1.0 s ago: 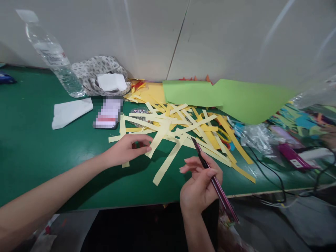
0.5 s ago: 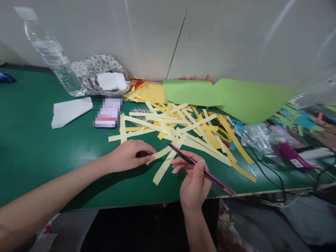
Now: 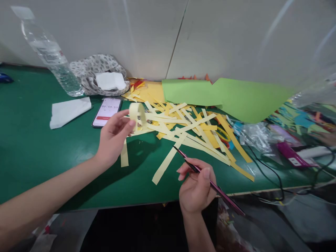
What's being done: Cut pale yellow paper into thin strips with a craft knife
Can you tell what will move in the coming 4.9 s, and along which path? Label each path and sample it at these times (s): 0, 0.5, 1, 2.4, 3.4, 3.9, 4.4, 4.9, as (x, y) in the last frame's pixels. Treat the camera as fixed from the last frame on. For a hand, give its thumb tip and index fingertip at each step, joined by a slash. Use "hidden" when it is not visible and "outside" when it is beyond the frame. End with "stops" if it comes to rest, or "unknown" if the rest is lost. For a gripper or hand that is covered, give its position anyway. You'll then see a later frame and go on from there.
purple craft knife: (209, 181) (212, 181) (213, 169) (187, 145) (170, 145) (170, 145) (171, 144) (173, 144)
pale yellow paper strip: (137, 114) (179, 129) (178, 147) (163, 145) (151, 147) stops
left hand: (135, 123)/(132, 113) (152, 149)/(154, 148) (149, 144)/(147, 143) (143, 147)/(147, 140) (141, 150)/(146, 144) (141, 150)/(146, 142) (140, 152)/(144, 145) (140, 151)/(142, 147)
right hand: (205, 167)/(187, 160) (209, 167)/(193, 158) (207, 160)/(220, 148) (169, 137)/(170, 145) (153, 141)/(162, 148) (153, 142)/(162, 148) (153, 142)/(162, 147) (155, 141)/(164, 147)

